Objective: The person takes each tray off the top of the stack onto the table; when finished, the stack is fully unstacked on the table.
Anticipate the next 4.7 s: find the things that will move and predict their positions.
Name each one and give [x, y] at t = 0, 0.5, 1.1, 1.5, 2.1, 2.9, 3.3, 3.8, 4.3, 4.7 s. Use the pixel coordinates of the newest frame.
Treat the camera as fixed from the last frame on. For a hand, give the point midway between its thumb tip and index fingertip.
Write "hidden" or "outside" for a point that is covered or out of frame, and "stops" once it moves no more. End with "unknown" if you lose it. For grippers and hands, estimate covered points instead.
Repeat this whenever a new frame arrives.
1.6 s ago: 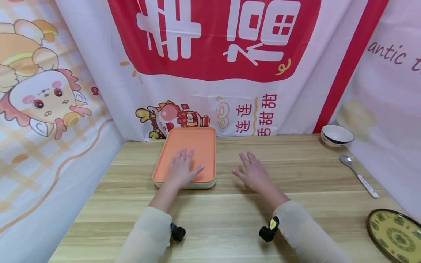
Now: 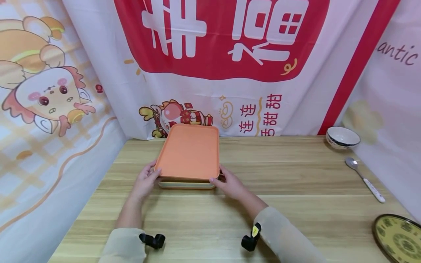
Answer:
orange plastic tray: [189, 151] [183, 150] [150, 148] [130, 155] [127, 164] [126, 167] stops
left hand: [157, 164] [149, 166] [111, 170] [88, 178] [83, 183] [84, 191] [83, 192] [79, 189] [115, 173] [145, 169]

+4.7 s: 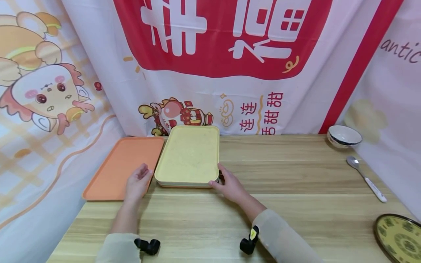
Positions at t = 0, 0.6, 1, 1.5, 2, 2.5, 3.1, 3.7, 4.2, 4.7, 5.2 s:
yellow plastic tray: [189, 153] [189, 153] [190, 153] [189, 150] [190, 150] [200, 143] [238, 144] [251, 152] [248, 156] stops
left hand: [145, 167] [156, 172] [156, 174] [156, 174] [157, 175] stops
right hand: [211, 172] [210, 172] [210, 172] [209, 166] [213, 166] [226, 164] [265, 167] [276, 171] [275, 174] [272, 177] [271, 171]

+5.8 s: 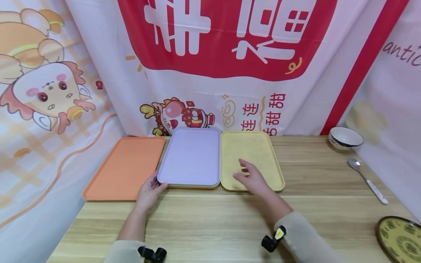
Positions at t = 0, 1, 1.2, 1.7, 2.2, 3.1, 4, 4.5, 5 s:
purple plastic tray: [192, 155] [192, 155] [191, 155] [191, 151] [192, 151] [226, 142] [287, 145] [315, 151] [318, 155]
right hand: [234, 166] [214, 177] [214, 177] [212, 167] [213, 165] [255, 160] [324, 165] [355, 171] [358, 172]

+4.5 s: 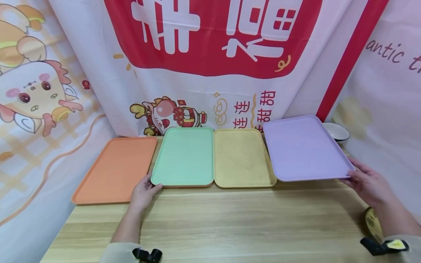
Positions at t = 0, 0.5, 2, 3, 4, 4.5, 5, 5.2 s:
purple plastic tray: [304, 147] [307, 150] [298, 157] stops

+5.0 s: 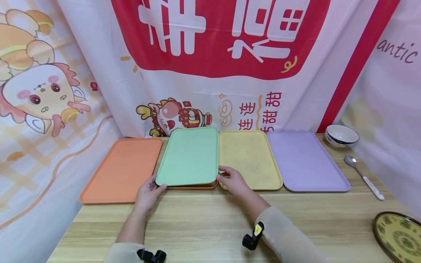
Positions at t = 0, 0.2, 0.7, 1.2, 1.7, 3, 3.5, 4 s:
green plastic tray: [190, 155] [190, 154] [192, 153] [202, 149] [227, 148] [244, 193] [246, 216] [248, 225]
right hand: [214, 171] [213, 170] [214, 167] [227, 164] [256, 165] [279, 173] [275, 181] [272, 184]

